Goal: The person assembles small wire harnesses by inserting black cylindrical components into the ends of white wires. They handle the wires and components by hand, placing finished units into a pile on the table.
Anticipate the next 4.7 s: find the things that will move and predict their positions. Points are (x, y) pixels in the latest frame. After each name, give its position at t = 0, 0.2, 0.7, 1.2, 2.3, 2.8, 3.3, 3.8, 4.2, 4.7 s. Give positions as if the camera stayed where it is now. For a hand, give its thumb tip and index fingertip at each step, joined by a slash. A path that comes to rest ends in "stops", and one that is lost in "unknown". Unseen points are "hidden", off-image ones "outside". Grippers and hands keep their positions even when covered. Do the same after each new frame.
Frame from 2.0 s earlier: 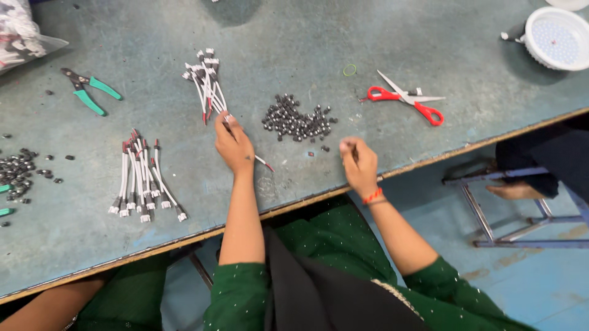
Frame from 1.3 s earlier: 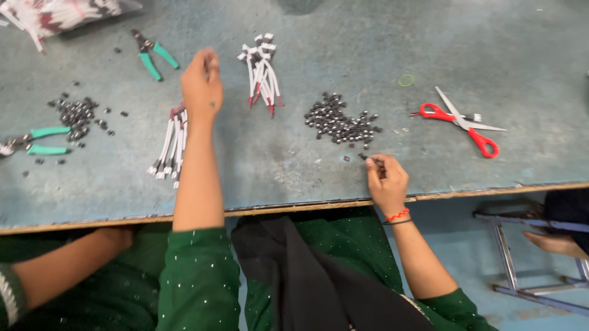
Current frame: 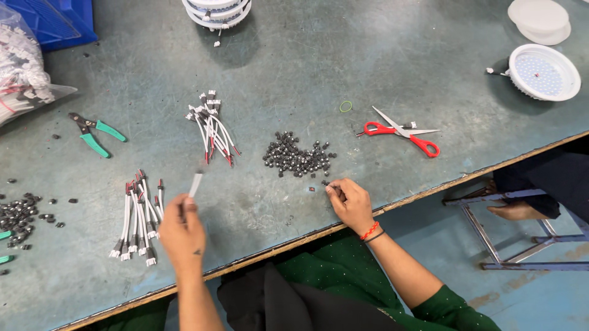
white wire with connector: (190, 195) (225, 191) (228, 195) (231, 197) (273, 222) (251, 204) (243, 176) (261, 178) (221, 178) (212, 149)
left hand: (188, 200)/(186, 197) (219, 199)/(218, 193) (222, 205)/(220, 200) (226, 206)/(225, 201) (271, 223)/(266, 221) (232, 203)/(243, 196) (228, 157)/(234, 155) (236, 158)/(238, 158) (208, 158)/(214, 161) (204, 133)/(210, 141)
right hand: (328, 189)/(332, 187) (328, 189)/(332, 187) (327, 189)/(331, 187) (327, 189)/(331, 188) (281, 226)/(282, 221) (273, 217)/(278, 216) (261, 179)/(260, 185) (277, 198)/(282, 216) (323, 174)/(323, 174) (338, 177)/(341, 175)

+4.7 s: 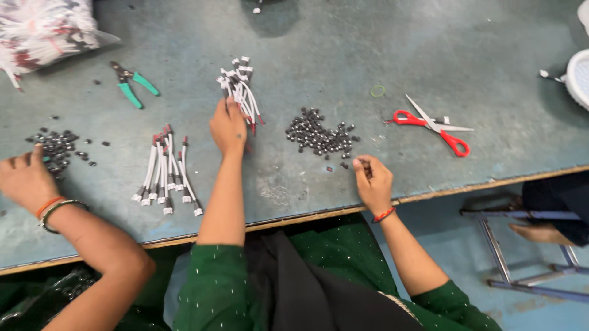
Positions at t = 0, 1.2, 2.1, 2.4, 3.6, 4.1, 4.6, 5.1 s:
white wire with connector: hidden (191, 169) (261, 165) (266, 167) (269, 168) (253, 149) (250, 149) (235, 156)
left hand: (231, 97)/(235, 107) (200, 168)/(192, 173) (280, 155)/(277, 158) (284, 155)/(280, 160) (261, 159)/(240, 155) (238, 119)/(246, 130) (239, 117)/(237, 128) (210, 133)/(231, 144)
right hand: (356, 162)/(360, 161) (359, 159)/(362, 158) (361, 153)/(365, 155) (362, 149)/(367, 152) (293, 173)/(292, 180) (272, 164)/(274, 175) (307, 240)/(310, 262) (253, 173)/(255, 163)

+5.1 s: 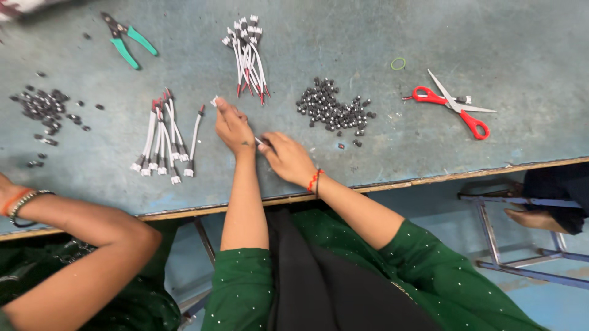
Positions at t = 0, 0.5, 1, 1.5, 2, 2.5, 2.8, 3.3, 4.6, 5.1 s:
white wire with connector: (243, 127) (264, 124) (242, 121) (237, 125) (237, 124) (225, 75) (228, 63) (223, 58) stops
left hand: (216, 101)/(237, 114) (248, 91)/(254, 106) (219, 88)/(223, 103) (223, 91)/(226, 102) (229, 93)/(227, 101) (216, 43)/(218, 53) (231, 27)/(213, 37) (276, 135)/(261, 123) (278, 122)/(269, 116) (277, 120)/(268, 111)
right hand: (261, 146)/(263, 135) (284, 139)/(284, 153) (334, 197)/(328, 218) (372, 124)/(371, 122) (360, 131)/(363, 128) (365, 127)/(367, 128) (365, 126)/(367, 127) (373, 119)/(376, 120) unknown

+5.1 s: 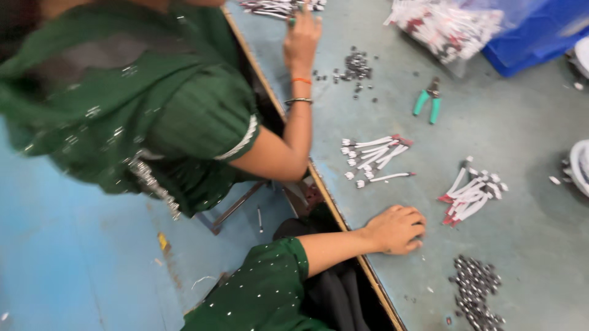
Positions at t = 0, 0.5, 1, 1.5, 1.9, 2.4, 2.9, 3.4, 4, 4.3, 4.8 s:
white wire with connector: hidden hidden hidden hidden hidden hidden hidden hidden (370, 159) (377, 226) (393, 274)
left hand: (420, 246)/(423, 233) (227, 99)/(145, 50) (394, 151)/(395, 137) (371, 171)/(364, 144) (368, 171)/(365, 152) (367, 170)/(364, 156) (369, 170)/(367, 160) (369, 167)/(366, 162) (371, 172)/(374, 165) (382, 225)/(383, 219) (399, 286)/(392, 273)

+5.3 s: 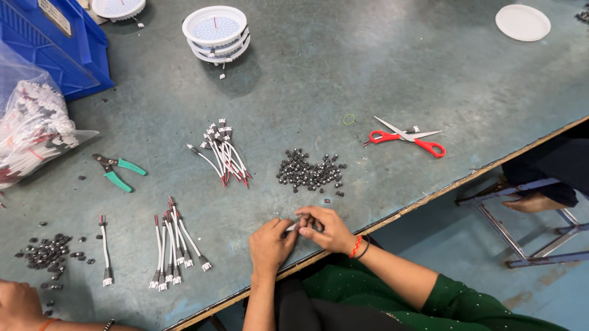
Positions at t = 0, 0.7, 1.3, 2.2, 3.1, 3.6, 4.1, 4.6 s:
white wire with connector: (290, 228) (285, 224) (242, 218) (234, 216) (269, 209) (281, 199) stops
left hand: (296, 227)/(291, 225) (287, 219)/(277, 217) (199, 221)/(222, 201) (194, 196)/(211, 197) (256, 183)/(255, 186) (268, 176)/(267, 177) stops
right hand: (304, 229)/(298, 215) (300, 222)/(301, 218) (269, 225)/(272, 224) (248, 226)/(253, 238) (276, 219)/(283, 225) (289, 207)/(297, 215) (294, 203)/(298, 214) (295, 202)/(299, 213)

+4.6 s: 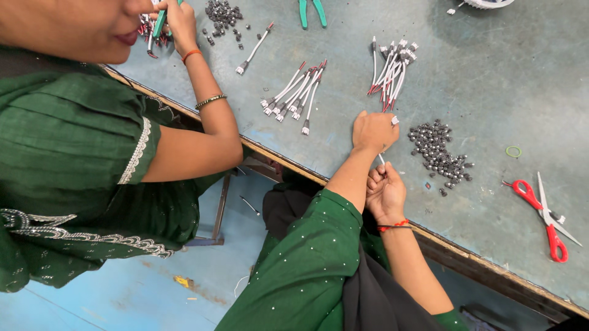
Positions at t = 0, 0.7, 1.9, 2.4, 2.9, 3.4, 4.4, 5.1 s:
white wire with connector: (382, 151) (381, 150) (382, 153) (382, 152) (381, 151) (382, 150) (366, 151) (359, 153)
left hand: (398, 122)/(392, 125) (398, 121)/(392, 125) (399, 123)/(393, 126) (399, 121)/(393, 126) (398, 122)/(392, 126) (399, 120)/(394, 124) (388, 125)/(378, 130) (381, 124)/(366, 133)
right hand: (388, 163)/(382, 172) (388, 161)/(382, 171) (389, 163)/(383, 173) (389, 162)/(383, 173) (389, 162)/(383, 172) (390, 160)/(383, 170) (370, 169)/(365, 178) (365, 168)/(358, 179)

